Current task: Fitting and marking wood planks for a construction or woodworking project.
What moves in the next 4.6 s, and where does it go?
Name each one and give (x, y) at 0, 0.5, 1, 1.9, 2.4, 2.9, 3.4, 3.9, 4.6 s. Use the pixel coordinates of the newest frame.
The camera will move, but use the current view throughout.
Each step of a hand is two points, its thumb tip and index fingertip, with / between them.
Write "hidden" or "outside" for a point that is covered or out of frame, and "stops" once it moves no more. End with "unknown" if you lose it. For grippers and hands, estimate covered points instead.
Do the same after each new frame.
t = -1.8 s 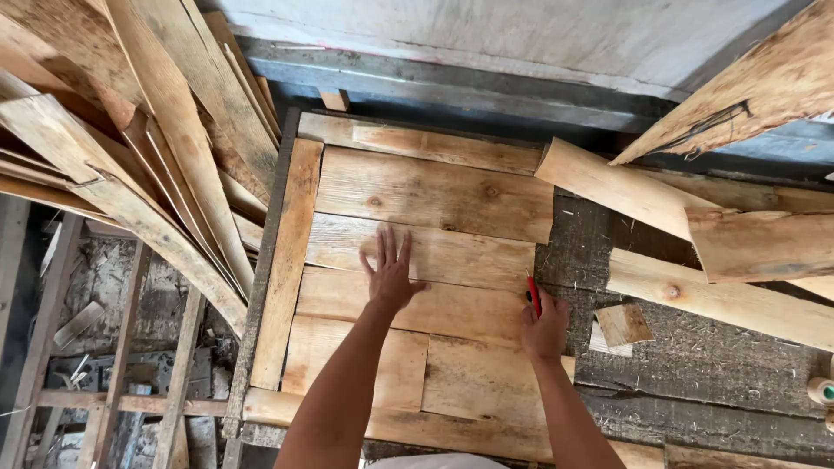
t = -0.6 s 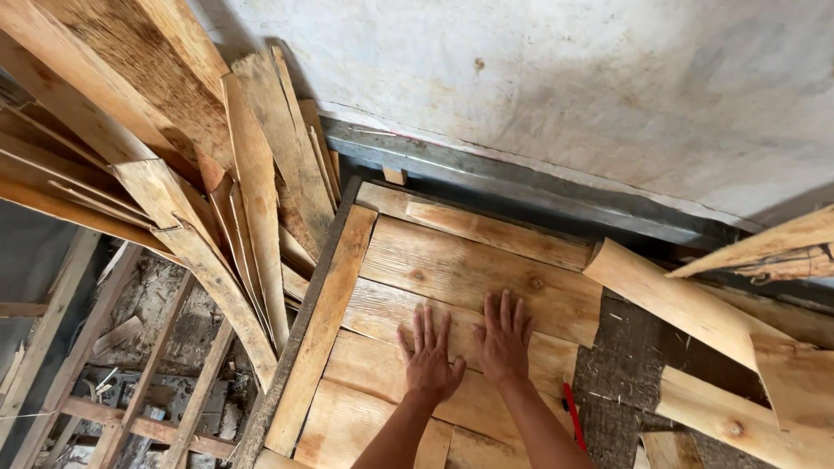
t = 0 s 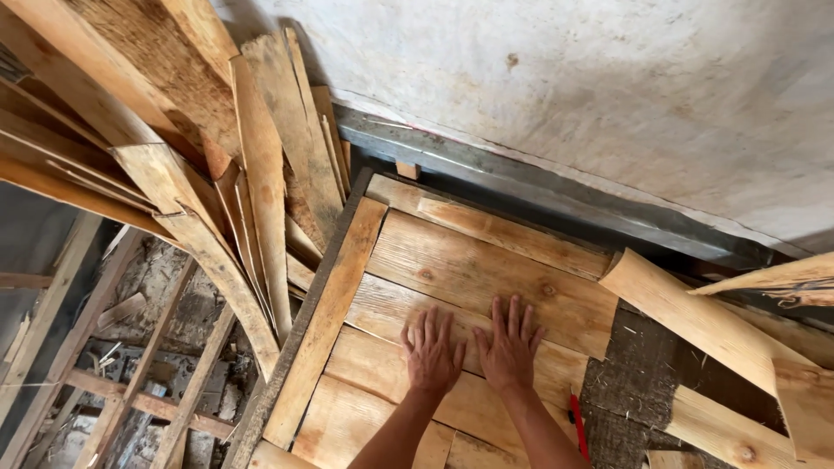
left hand: (463, 341)/(447, 312) (454, 277)/(428, 241) (457, 257)/(427, 221) (464, 254)/(425, 214) (462, 247)/(424, 206) (470, 246)/(426, 202) (468, 246)/(431, 203) (464, 266)/(427, 231) (463, 267)/(425, 233)
right hand: (476, 328)/(498, 297) (482, 335)/(504, 304) (480, 332)/(502, 301) (480, 331)/(503, 300) (479, 331)/(501, 297) (479, 331)/(502, 298) (478, 331)/(501, 298) (479, 331)/(502, 300) (558, 316)/(603, 308)

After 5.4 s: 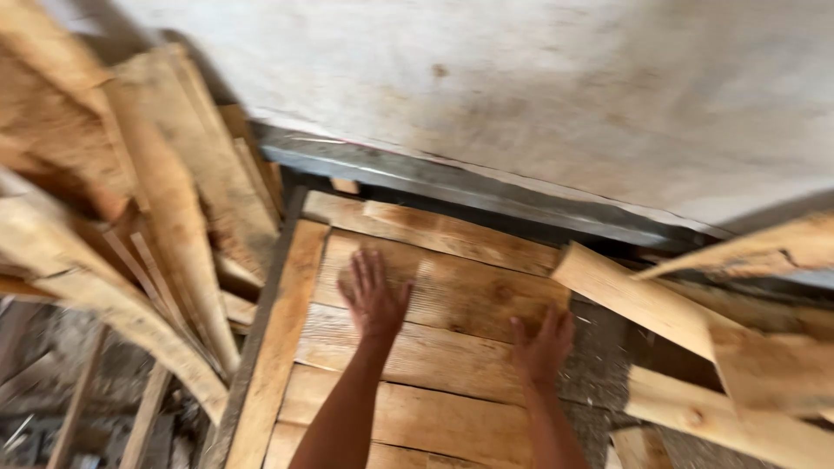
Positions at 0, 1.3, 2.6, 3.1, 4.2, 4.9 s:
left hand: (412, 280)/(374, 250) outside outside outside outside outside
right hand: (513, 319)/(555, 301) outside outside outside outside outside

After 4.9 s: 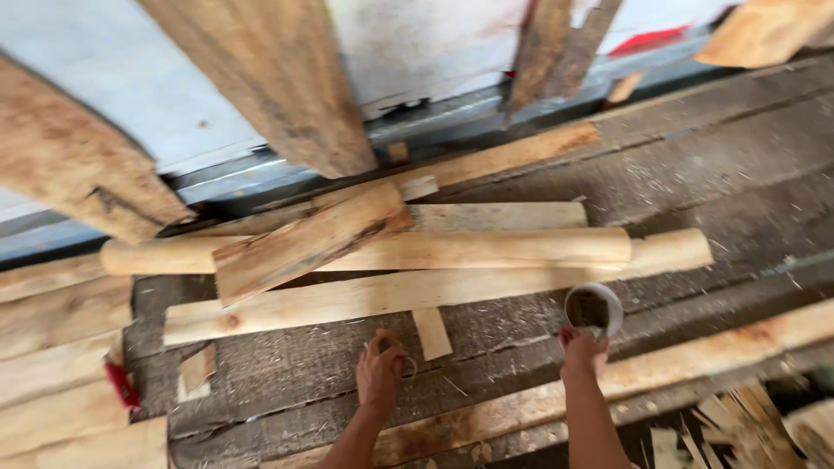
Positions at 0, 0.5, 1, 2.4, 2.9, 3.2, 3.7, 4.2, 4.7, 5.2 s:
clear plastic cup with dark contents: (593, 310) (432, 343) (289, 402) (130, 425) (91, 411) (88, 401) outside outside stops
small tape roll with green core: (383, 343) (347, 361) (235, 419) (63, 448) (42, 422) (18, 414) stops
curled strip of brown paper tape: (405, 367) (373, 382) (257, 438) (66, 463) (34, 436) outside outside outside (0, 444) (8, 426)
left hand: (398, 362)/(403, 355) (372, 370)/(373, 365) (273, 419)/(273, 415) (107, 440)/(112, 435) (84, 418)/(82, 414) (53, 416)/(55, 411) outside/(11, 428) outside (43, 439)/(54, 444) (55, 421)/(54, 435)
right hand: (585, 331)/(596, 325) (457, 356)/(467, 343) (338, 398)/(357, 379) (196, 419)/(208, 402) (146, 411)/(176, 391) (140, 411)/(159, 403) (38, 435)/(58, 428) (30, 436)/(60, 411) (58, 420)/(84, 393) (65, 402)/(86, 389)

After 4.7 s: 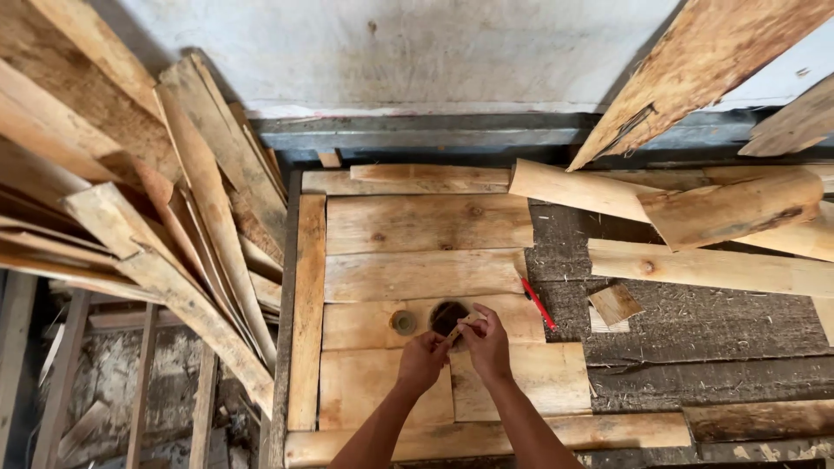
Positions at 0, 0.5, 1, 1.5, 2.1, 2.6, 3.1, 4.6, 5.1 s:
curled strip of brown paper tape: (455, 334) (456, 320) (455, 324) (436, 315) (390, 279) (353, 210) (334, 174) stops
left hand: (452, 339)/(448, 347) (450, 325)/(442, 340) (452, 329)/(447, 345) (422, 320)/(428, 319) (380, 289)/(386, 291) (338, 218)/(338, 227) (330, 188)/(328, 183) stops
right hand: (462, 324)/(474, 304) (462, 309)/(485, 300) (458, 313)/(491, 308) (465, 298)/(465, 310) (401, 264)/(401, 267) (366, 201)/(368, 204) (340, 165)/(338, 159) (340, 171)/(338, 167) (336, 169)/(334, 166)

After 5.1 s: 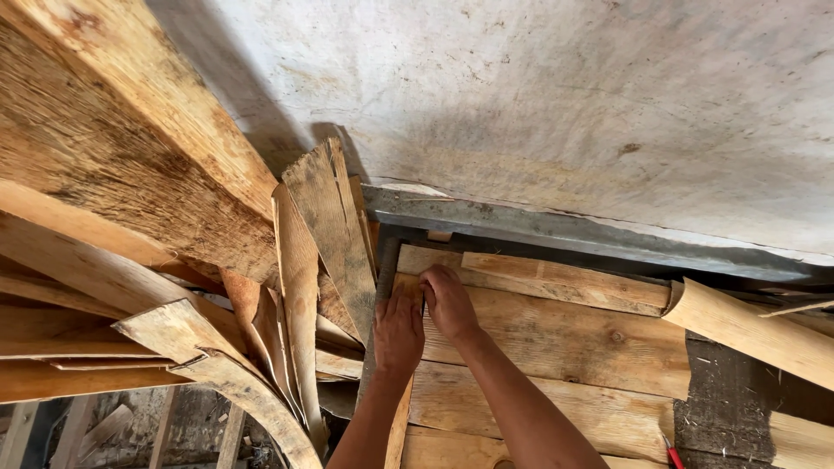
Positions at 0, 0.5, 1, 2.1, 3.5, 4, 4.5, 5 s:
left hand: (415, 304)/(410, 294) (415, 307)/(407, 291) (410, 308)/(408, 300) (418, 339)/(410, 309) (402, 301)/(400, 313) stops
right hand: (424, 287)/(423, 284) (425, 282)/(426, 280) (436, 280)/(433, 278) (424, 297)/(426, 297) (425, 273)/(428, 276) (425, 275)/(428, 277) (428, 269)/(438, 264) (420, 278)/(438, 261)

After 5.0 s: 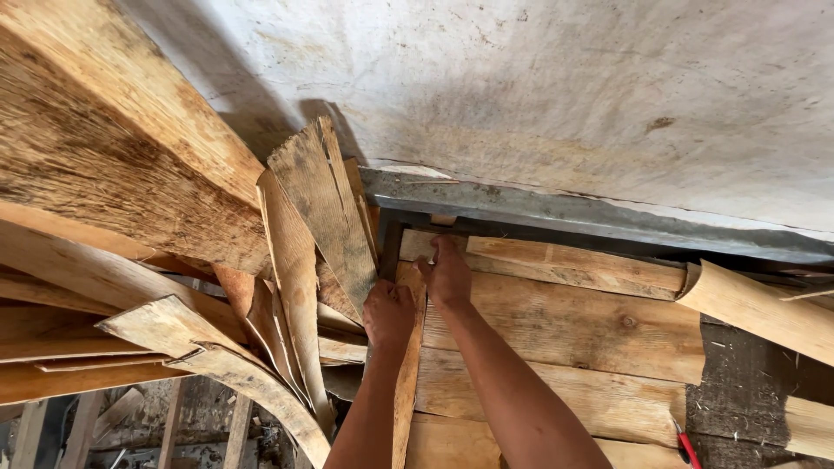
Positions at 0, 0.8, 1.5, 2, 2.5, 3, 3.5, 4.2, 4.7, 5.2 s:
curled strip of brown paper tape: (417, 276) (417, 277) (414, 273) (412, 275) (412, 271) (412, 273) (413, 275) (421, 278) (458, 379) outside
left hand: (399, 287)/(396, 295) (401, 286)/(396, 291) (417, 296)/(412, 284) (419, 303)/(409, 280) (419, 304)/(407, 278) (418, 303)/(408, 283) (417, 306)/(410, 292) (413, 305)/(411, 301) (453, 385)/(449, 384) outside
right hand: (414, 263)/(433, 245) (411, 269)/(432, 244) (410, 265)/(431, 239) (410, 258)/(429, 245) (410, 264)/(430, 250) (406, 263)/(430, 251) (409, 258)/(427, 254) (427, 255)/(428, 258) (476, 369)/(463, 373) outside

